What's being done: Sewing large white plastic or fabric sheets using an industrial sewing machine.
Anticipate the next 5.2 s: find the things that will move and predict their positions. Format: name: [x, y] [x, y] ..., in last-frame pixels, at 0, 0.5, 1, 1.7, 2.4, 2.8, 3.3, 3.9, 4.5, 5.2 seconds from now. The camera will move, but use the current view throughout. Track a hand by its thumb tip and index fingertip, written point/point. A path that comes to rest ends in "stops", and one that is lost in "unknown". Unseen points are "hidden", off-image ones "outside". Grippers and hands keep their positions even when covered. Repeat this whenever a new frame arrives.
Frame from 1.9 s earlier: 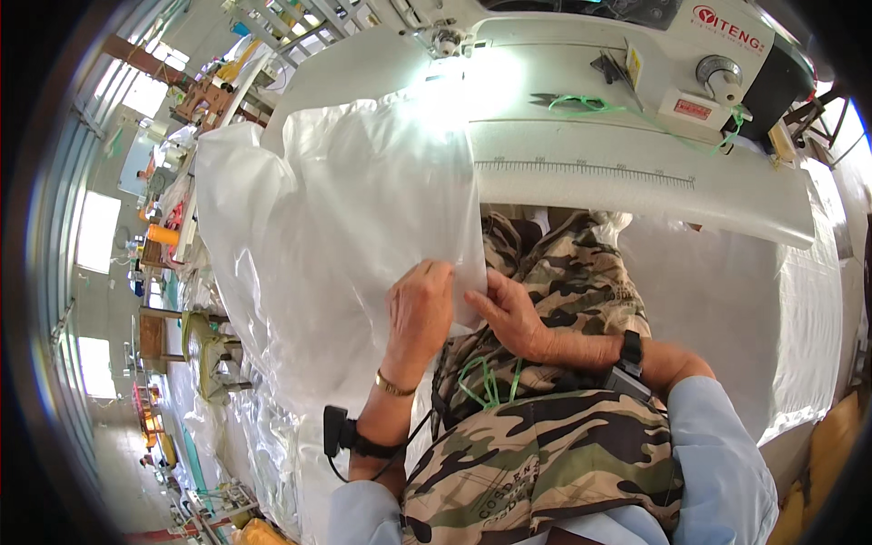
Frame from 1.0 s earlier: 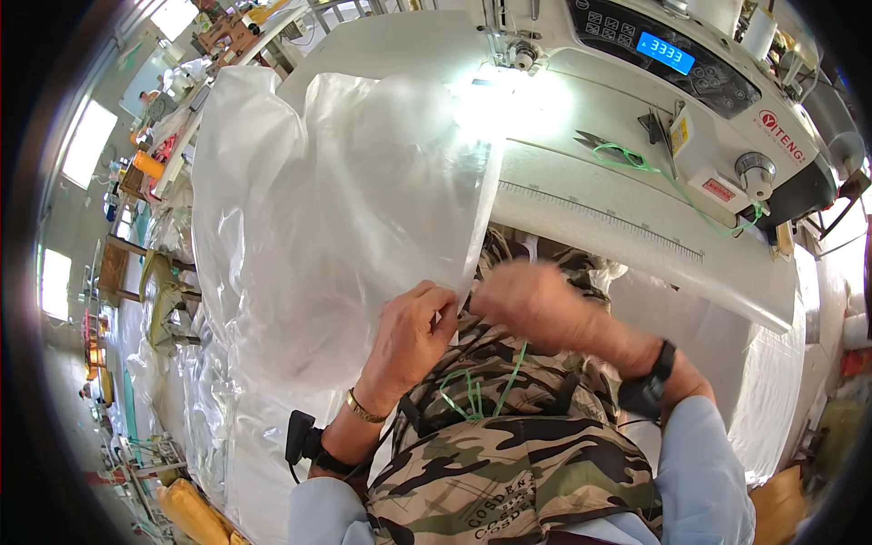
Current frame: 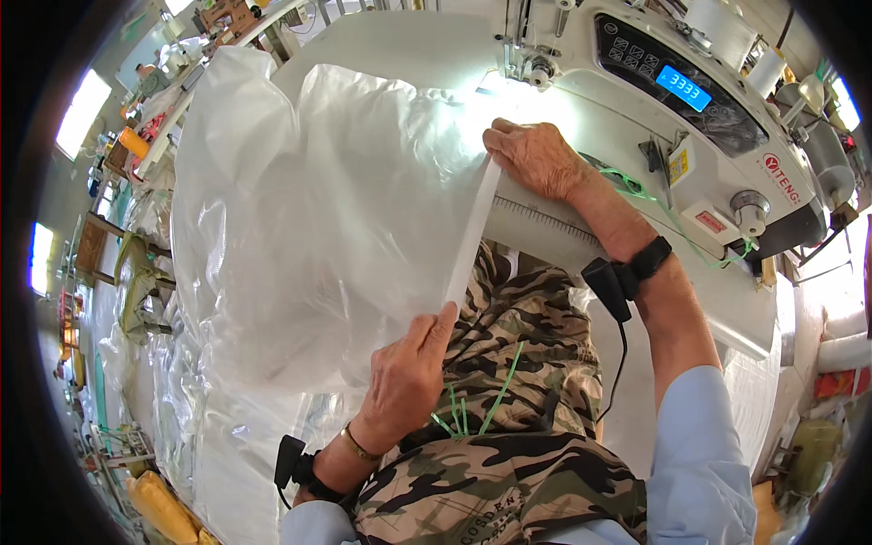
large white plastic sheet with clear liner: [334, 225] [340, 212] [341, 183] [334, 156] [324, 212] [319, 217] [322, 213] [336, 215] [334, 216] [325, 235]
left hand: [432, 349]/[447, 306] [453, 330]/[453, 302] [436, 280]/[442, 264] [480, 155]/[482, 142] [375, 141]/[362, 116] [376, 139]/[362, 115] [376, 140]/[363, 115] [374, 143]/[363, 117] [455, 309]/[438, 293] [405, 313]/[389, 322]
right hand: [495, 154]/[496, 145] [493, 153]/[498, 127] [470, 179]/[490, 133] [500, 157]/[490, 119] [448, 263]/[445, 255] [391, 277]/[392, 265] [398, 283]/[387, 294] [438, 362]/[415, 356] [428, 360]/[416, 361] [464, 329]/[474, 331]

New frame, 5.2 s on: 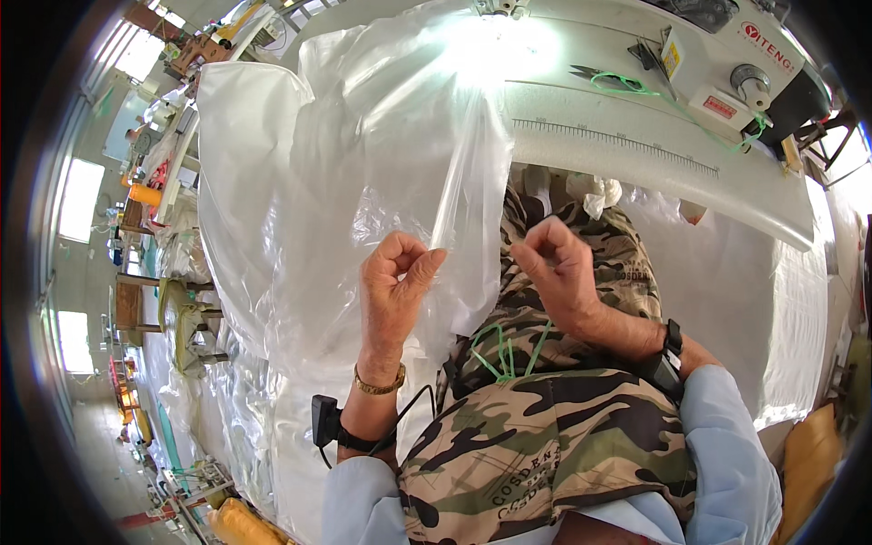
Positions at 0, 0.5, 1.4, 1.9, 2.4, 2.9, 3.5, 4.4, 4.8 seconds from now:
large white plastic sheet with clear liner: [347, 191] [345, 193] [350, 192] [350, 190] [348, 186] [349, 186] [355, 193] [355, 200] [319, 135]
left hand: [440, 246]/[427, 261] [406, 259]/[394, 247] [351, 244]/[348, 263] [403, 271]/[390, 281] [451, 242]/[448, 246] [468, 248]/[462, 247] [482, 266]/[480, 264] [452, 282]/[447, 285] [321, 200]/[330, 185]
right hand: [503, 254]/[514, 256] [414, 245]/[401, 252] [437, 300]/[444, 312] [437, 316]/[449, 322] [443, 325]/[445, 313] [488, 253]/[487, 262] [489, 310]/[505, 305] [475, 330]/[463, 308] [345, 235]/[323, 222]

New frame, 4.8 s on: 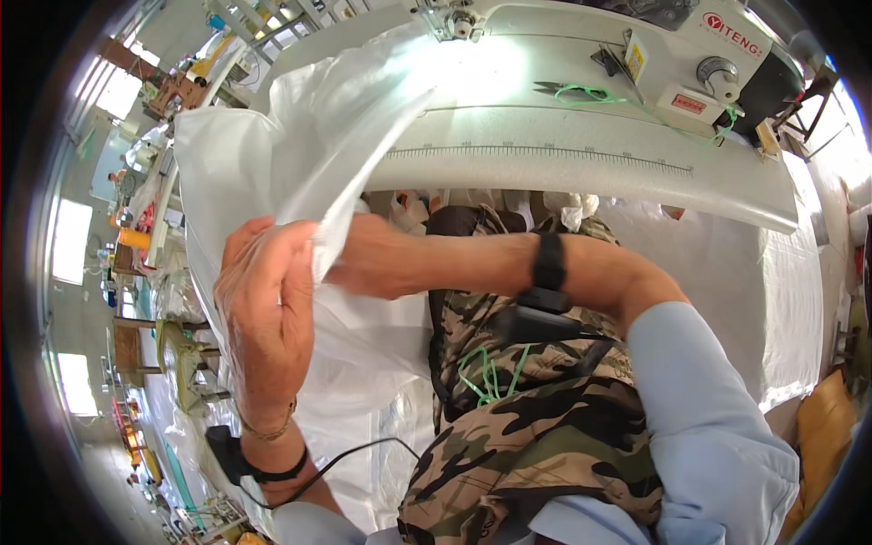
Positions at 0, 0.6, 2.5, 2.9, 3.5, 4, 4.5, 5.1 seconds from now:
large white plastic sheet with clear liner: [293, 184] [318, 238] [316, 151] [321, 161] [313, 205] [314, 205] [346, 222] [351, 233]
left hand: [298, 253]/[306, 237] [431, 326]/[436, 310] [432, 150]/[433, 147] [415, 143]/[397, 117] [363, 144]/[348, 124] unknown
right hand: [330, 275]/[307, 264] [459, 198]/[450, 179] [440, 141]/[421, 97] [458, 111]/[443, 77] [453, 230]/[445, 217] [414, 246]/[408, 238] [476, 345]/[463, 336] [476, 280]/[481, 262]

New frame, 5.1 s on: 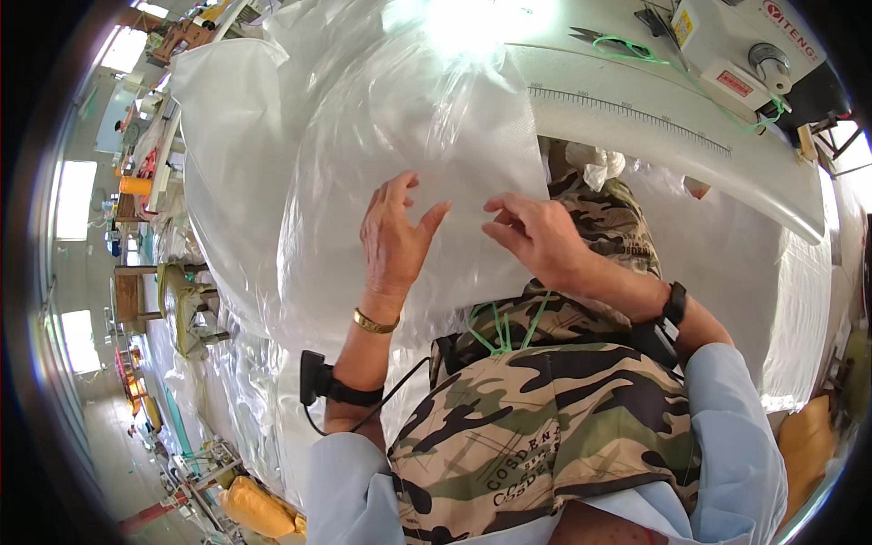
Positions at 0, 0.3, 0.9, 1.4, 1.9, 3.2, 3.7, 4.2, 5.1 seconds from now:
large white plastic sheet with clear liner: [354, 170] [351, 176] [350, 174] [353, 180] [352, 181] [331, 188] [319, 147] [302, 160] [318, 152]
left hand: [443, 204]/[420, 182] [422, 234]/[410, 211] [431, 230]/[418, 240] [421, 273]/[411, 273] [428, 270]/[419, 267] [445, 279]/[438, 280] [423, 294]/[427, 284] [458, 298]/[459, 293] [441, 298]/[443, 254]
right hand: [487, 230]/[495, 211] [466, 236]/[478, 205] [440, 256]/[442, 258] [421, 281]/[427, 279] [438, 274]/[437, 260] [469, 342]/[469, 326] [392, 274]/[379, 265] [501, 83]/[470, 80] [476, 69]/[469, 56]

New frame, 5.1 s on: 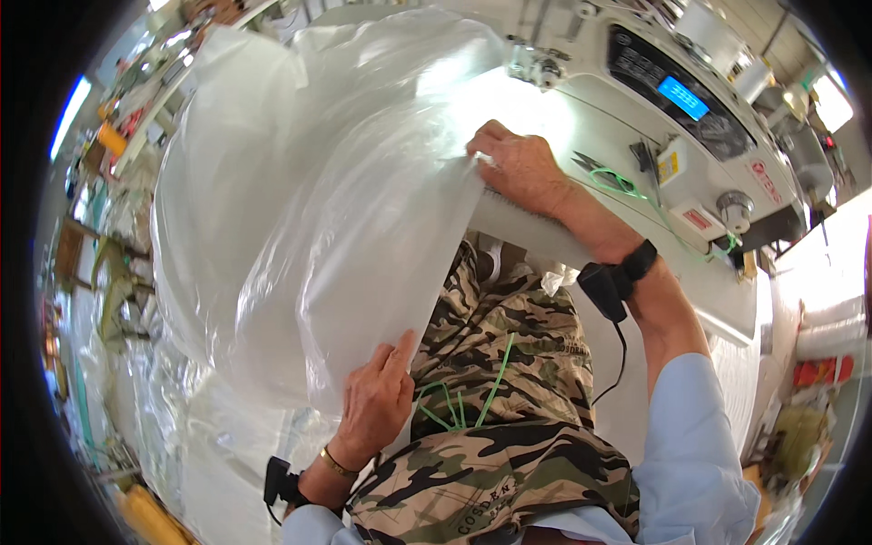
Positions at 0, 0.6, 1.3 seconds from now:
large white plastic sheet with clear liner: [320, 204] [346, 164] [338, 165]
left hand: [405, 376]/[416, 336] [433, 279]/[442, 273] [484, 161]/[483, 160]
right hand: [481, 166]/[479, 152] [475, 166]/[490, 133] [484, 152]/[493, 125]

